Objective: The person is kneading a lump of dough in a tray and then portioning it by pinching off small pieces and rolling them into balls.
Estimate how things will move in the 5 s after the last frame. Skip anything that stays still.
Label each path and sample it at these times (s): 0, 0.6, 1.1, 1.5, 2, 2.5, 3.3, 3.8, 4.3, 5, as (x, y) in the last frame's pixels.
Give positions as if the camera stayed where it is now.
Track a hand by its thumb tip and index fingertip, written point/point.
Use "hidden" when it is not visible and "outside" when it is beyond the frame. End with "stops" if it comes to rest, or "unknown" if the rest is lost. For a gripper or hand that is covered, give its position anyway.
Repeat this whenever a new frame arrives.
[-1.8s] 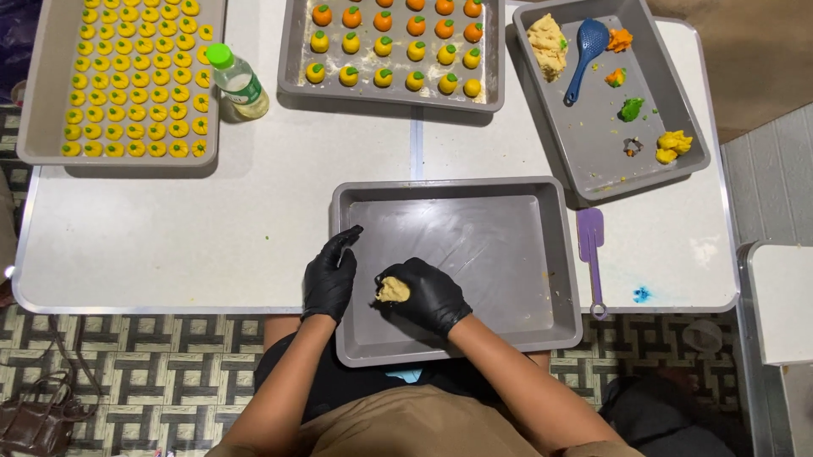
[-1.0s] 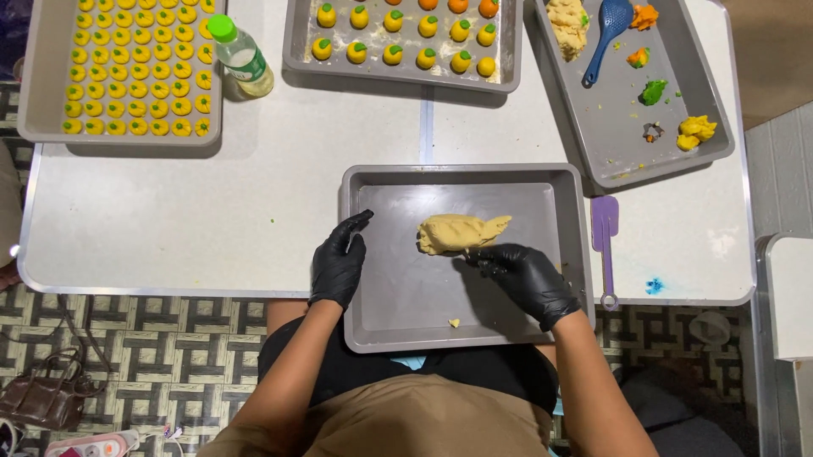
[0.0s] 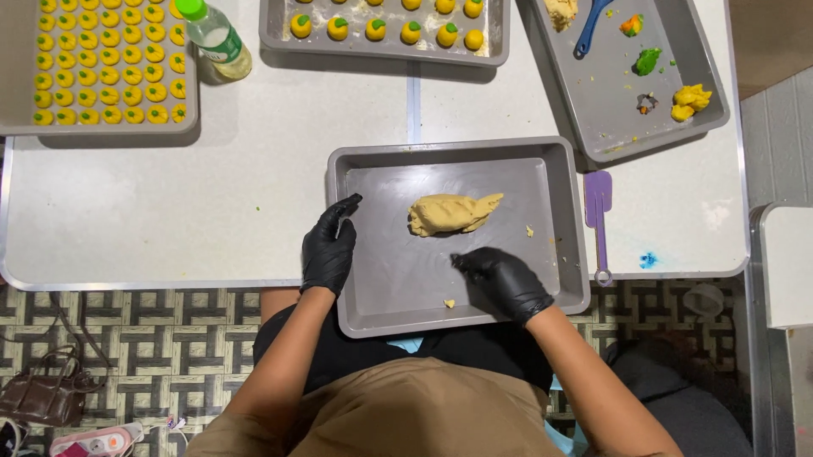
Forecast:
smooth lump of pale dough: (450, 213) (450, 213) (443, 214) (449, 213) (447, 213) (443, 212) (456, 217) (459, 226) (435, 218) (405, 282)
right hand: (468, 274)/(457, 268) (379, 311)/(371, 303) (457, 238)/(446, 208) (538, 232)/(530, 213) (485, 200)/(479, 182) (471, 190)/(476, 166) (430, 220)/(436, 191) (460, 267)/(455, 224) (409, 245)/(432, 182) (398, 306)/(404, 266)

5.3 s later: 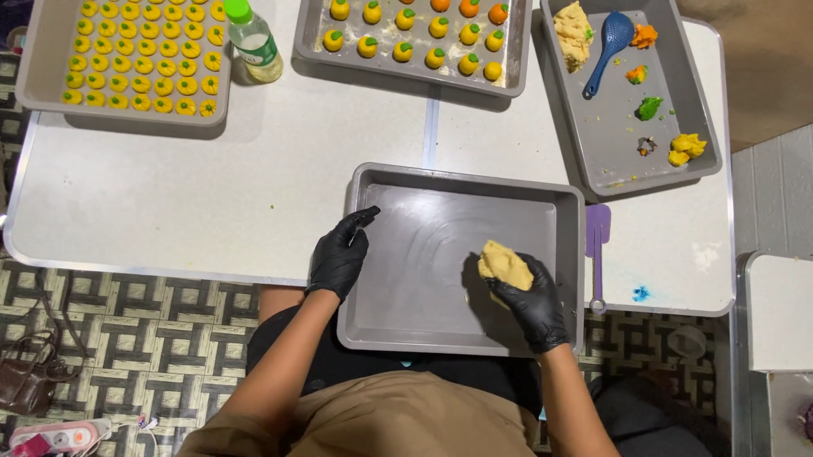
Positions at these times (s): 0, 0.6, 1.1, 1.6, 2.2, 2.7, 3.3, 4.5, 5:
empty gray plastic tray: (462, 261) (460, 259) (457, 252) (354, 240) (402, 247) (423, 241) (428, 234) stops
smooth lump of pale dough: (506, 267) (539, 205) (665, 127) (534, 202) (647, 198) (580, 207) stops
gray tray with colored dough and blue spoon: (629, 90) (629, 90) (629, 90) (611, 108) (609, 140) stops
left hand: (362, 234)/(375, 213) (357, 230)/(369, 209) (349, 231)/(361, 205) (247, 240)/(247, 218) (294, 225)/(306, 198) (311, 229)/(321, 202) (323, 224)/(326, 203) (318, 234)/(307, 195) (317, 235)/(307, 196)
right hand: (473, 282)/(499, 254) (521, 209)/(534, 188) (663, 120)/(651, 111) (512, 216)/(527, 191) (612, 209)/(660, 188) (638, 200)/(642, 188) (575, 204)/(573, 189) (497, 242)/(509, 220) (573, 204)/(588, 189)

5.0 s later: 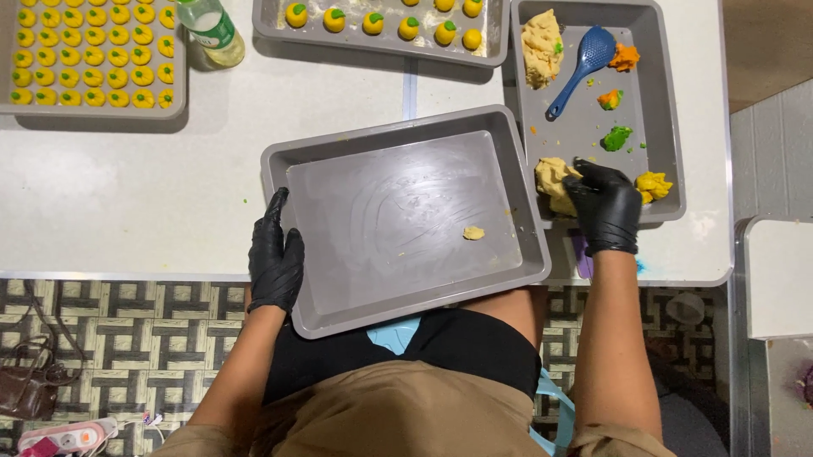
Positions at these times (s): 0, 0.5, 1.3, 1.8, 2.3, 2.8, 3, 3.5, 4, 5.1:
empty gray plastic tray: (404, 220) (405, 220) (400, 217) (400, 220) (385, 219) stops
small piece of pale dough: (473, 232) (473, 232) hidden hidden (412, 241) (404, 262) (402, 261) (399, 256) (389, 250) (393, 246)
left hand: (294, 228)/(281, 188) (297, 230)/(285, 188) (297, 227)/(290, 189) (298, 231)/(293, 192) (318, 229)/(316, 195) (428, 259)/(426, 253) (406, 255)/(411, 240) (423, 261)/(417, 239) (388, 245)/(393, 225) (391, 239)/(393, 223)
right hand: (563, 180)/(577, 163) (549, 196)/(551, 174) (365, 280)/(360, 274) (353, 263)/(351, 245) (429, 250)/(422, 202) (413, 267)/(415, 234) (423, 251)/(430, 213) (422, 252)/(423, 219) (457, 242)/(446, 211) (405, 246)/(406, 230)

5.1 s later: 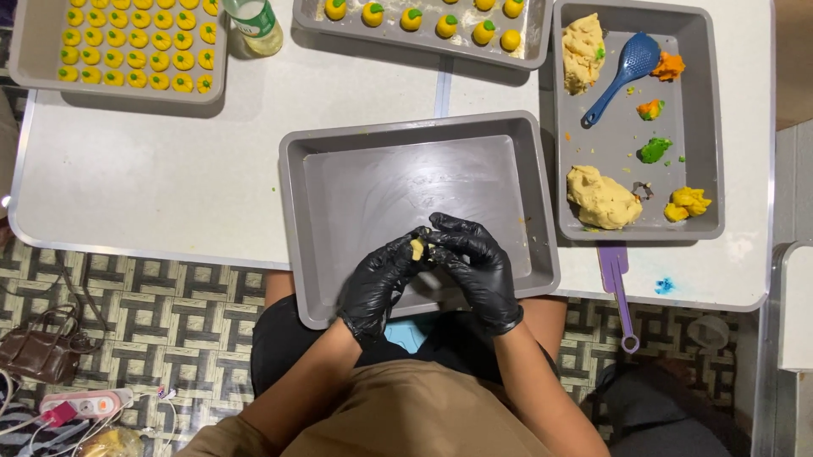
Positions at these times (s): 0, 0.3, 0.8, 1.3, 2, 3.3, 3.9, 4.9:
small piece of pale dough: (417, 249) (416, 254) (429, 257) (413, 265) hidden (470, 223) stops
left hand: (415, 241)/(418, 225) (415, 242)/(420, 234) (416, 253)/(424, 248) (389, 210)/(444, 213) (448, 275)/(463, 229) (506, 305)/(514, 275) (514, 336)/(531, 350) (361, 258)/(361, 231)
right hand: (429, 250)/(431, 233) (419, 256)/(411, 233) (417, 265)/(423, 234) (432, 260)/(431, 221) (454, 260)/(445, 248) (637, 191)/(603, 128) (637, 187)/(593, 137) (456, 224)/(463, 194)

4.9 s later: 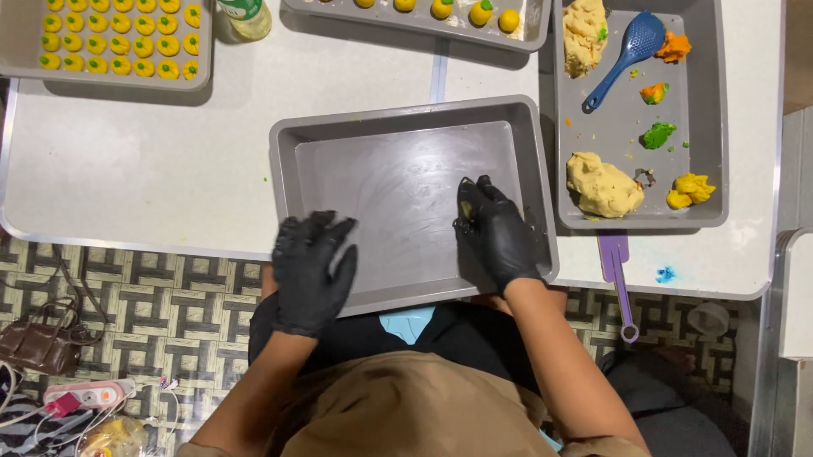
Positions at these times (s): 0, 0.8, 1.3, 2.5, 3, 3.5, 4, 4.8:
empty gray plastic tray: (413, 204) (401, 211) (401, 216) (433, 216) (428, 218) (433, 218) stops
small piece of pale dough: (466, 209) hidden hidden (505, 255) (509, 249) (505, 225) (470, 220) (407, 251)
left hand: (358, 251)/(358, 224) (292, 230)/(278, 193) (291, 230)/(274, 195) (314, 226)/(299, 181) (313, 220)/(299, 182) (316, 220)/(303, 183) (318, 222)/(304, 185) (414, 231)/(421, 222)
right hand: (455, 216)/(462, 185) (395, 159)/(402, 154) (327, 254)/(329, 235) (520, 249)/(501, 233) (530, 238)/(520, 221) (513, 231)/(514, 207) (491, 205)/(492, 197) (439, 264)/(446, 227)

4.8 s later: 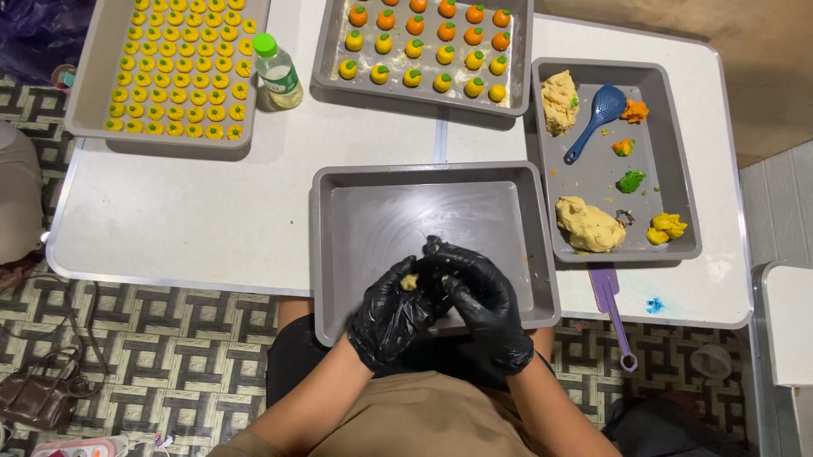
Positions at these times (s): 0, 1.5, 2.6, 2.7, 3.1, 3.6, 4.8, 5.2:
small piece of pale dough: (409, 282) hidden hidden hidden (489, 258) hidden hidden hidden
left hand: (417, 257)/(423, 251) (412, 268)/(449, 264) (409, 270)/(443, 262) (409, 271)/(443, 263) (414, 270)/(446, 266) (413, 273)/(445, 266) (367, 326)/(357, 267) (360, 322)/(349, 265)
right hand: (439, 282)/(445, 251) (502, 249)/(490, 264) (528, 250)/(526, 288) (519, 251)/(515, 278) (490, 261)/(484, 236) (506, 257)/(497, 291) (372, 321)/(359, 271) (395, 281)/(394, 227)

